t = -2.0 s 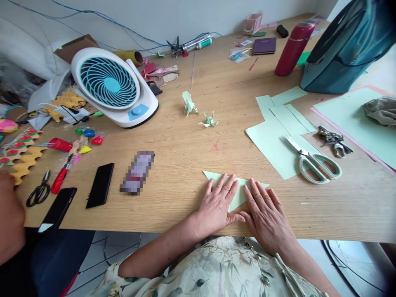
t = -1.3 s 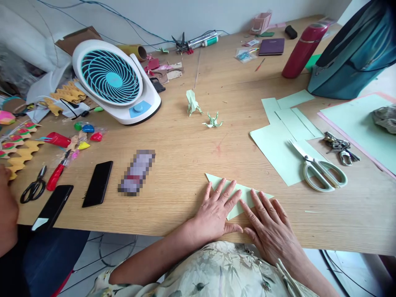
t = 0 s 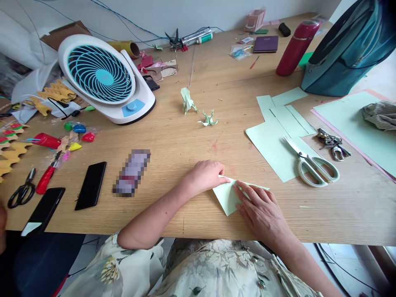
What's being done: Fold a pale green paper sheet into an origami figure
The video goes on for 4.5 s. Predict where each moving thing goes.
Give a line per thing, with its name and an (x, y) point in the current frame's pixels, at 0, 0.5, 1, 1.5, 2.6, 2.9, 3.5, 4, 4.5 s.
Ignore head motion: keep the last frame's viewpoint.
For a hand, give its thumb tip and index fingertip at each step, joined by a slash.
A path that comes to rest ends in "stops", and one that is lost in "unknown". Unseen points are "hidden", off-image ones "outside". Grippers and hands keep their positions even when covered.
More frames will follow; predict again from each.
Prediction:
pale green folded origami paper: (228, 195) (229, 194) (228, 192) (236, 194) stops
left hand: (230, 181)/(221, 179) (226, 181)/(218, 179) (218, 173)/(213, 178) (225, 193)/(234, 187) (228, 202)/(235, 190) (228, 200)/(236, 191) (228, 198)/(233, 187) (223, 182)/(232, 179) (225, 185)/(232, 180)
right hand: (240, 203)/(233, 187) (238, 200)/(232, 184) (238, 200)/(232, 183) (261, 197)/(261, 180) (258, 190)/(257, 181) (254, 200)/(249, 188) (252, 192)/(248, 185) (253, 186)/(253, 182) (251, 195)/(238, 185)

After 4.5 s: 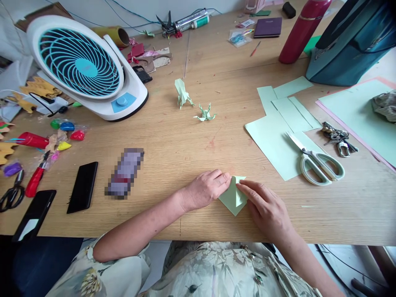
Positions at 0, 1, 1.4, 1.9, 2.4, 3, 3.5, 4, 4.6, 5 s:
pale green folded origami paper: (235, 194) (231, 190) (230, 188) stops
left hand: (223, 185)/(231, 180) (229, 202)/(233, 196) (227, 213)/(237, 208) (228, 214)/(237, 211) (228, 214)/(237, 210) stops
right hand: (251, 196)/(237, 185) (253, 203)/(235, 192) (252, 204)/(235, 193) (251, 204)/(236, 191) (252, 204)/(236, 191) (253, 203)/(235, 190) (248, 202)/(234, 187) (243, 198)/(233, 182) (243, 195)/(233, 177) (243, 194)/(234, 179)

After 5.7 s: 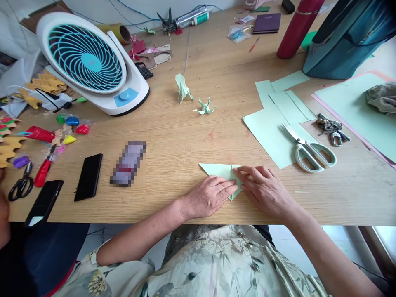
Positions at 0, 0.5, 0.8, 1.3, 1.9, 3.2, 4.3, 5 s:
left hand: (228, 199)/(236, 190) (231, 196)/(236, 189) (233, 197)/(233, 189) (234, 198)/(234, 189) (233, 196)/(234, 189) (232, 196)/(237, 183) (237, 192)/(239, 172) (236, 191)/(238, 170)
right hand: (244, 185)/(233, 171) (248, 191)/(238, 176) (250, 191)/(239, 177) (252, 193)/(240, 179) (256, 200)/(245, 185) (256, 209)/(242, 196) (245, 191)/(240, 178) (250, 197)/(245, 182)

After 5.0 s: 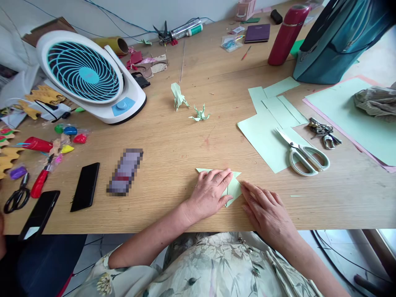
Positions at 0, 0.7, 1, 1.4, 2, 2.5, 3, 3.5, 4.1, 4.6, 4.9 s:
pale green folded origami paper: (230, 185) (230, 186) (229, 185) (226, 185) (226, 186) (224, 186) (223, 183) (223, 181) (225, 184) (230, 186) (230, 186)
left hand: (233, 196)/(234, 175) (231, 197)/(234, 176) (231, 198)/(234, 174) (221, 176)/(215, 169) (228, 175)/(216, 170) (218, 174)/(213, 172) (216, 170)/(211, 161) (214, 163)/(213, 160) (220, 168)/(221, 169) (223, 190)/(231, 183) (222, 194)/(231, 191)
right hand: (247, 203)/(241, 187) (245, 207)/(237, 194) (240, 204)/(231, 191) (238, 201)/(230, 190) (237, 188)/(225, 183) (237, 188)/(223, 182) (240, 190)/(227, 177) (241, 187)/(225, 173) (243, 187)/(227, 174) (243, 185)/(230, 173) (240, 183)/(231, 176)

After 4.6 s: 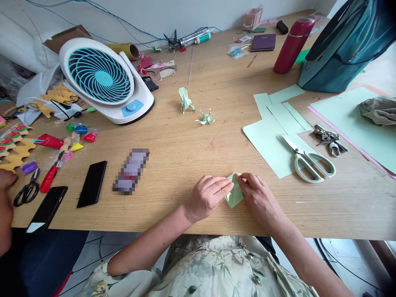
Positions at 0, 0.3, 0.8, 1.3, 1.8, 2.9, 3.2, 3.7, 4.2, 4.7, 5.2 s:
left hand: (227, 193)/(236, 187) (226, 197)/(235, 195) (228, 201)/(236, 199) (228, 205)/(240, 205) (226, 206)/(238, 207) (225, 206)/(238, 206) (226, 206)/(238, 205) (223, 206)/(237, 204) (222, 200)/(234, 191) (222, 187)/(231, 183) (223, 191)/(234, 186)
right hand: (246, 189)/(234, 177) (244, 187)/(235, 180) (246, 193)/(236, 188) (252, 208)/(237, 194) (260, 220)/(248, 202) (248, 227)/(239, 216) (245, 225)/(238, 212) (243, 223)/(234, 212) stops

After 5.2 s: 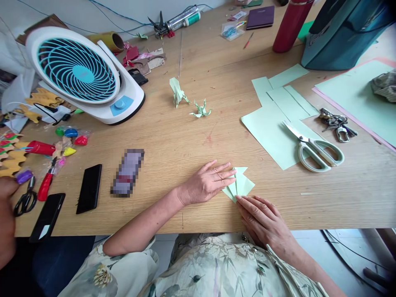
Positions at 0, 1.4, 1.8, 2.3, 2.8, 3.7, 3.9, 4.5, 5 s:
left hand: (224, 188)/(235, 181) (224, 201)/(236, 179) (223, 204)/(236, 180) (225, 205)/(239, 187) (224, 205)/(239, 186) (223, 205)/(236, 180) (223, 204)/(236, 178) (233, 210)/(238, 175) (233, 206)/(238, 174)
right hand: (246, 218)/(235, 207) (245, 217)/(236, 201) (245, 218)/(236, 202) (260, 230)/(245, 213) (243, 221)/(235, 202) (242, 220)/(236, 199) (240, 219)/(234, 197) (241, 217)/(234, 197) (243, 214)/(238, 195)

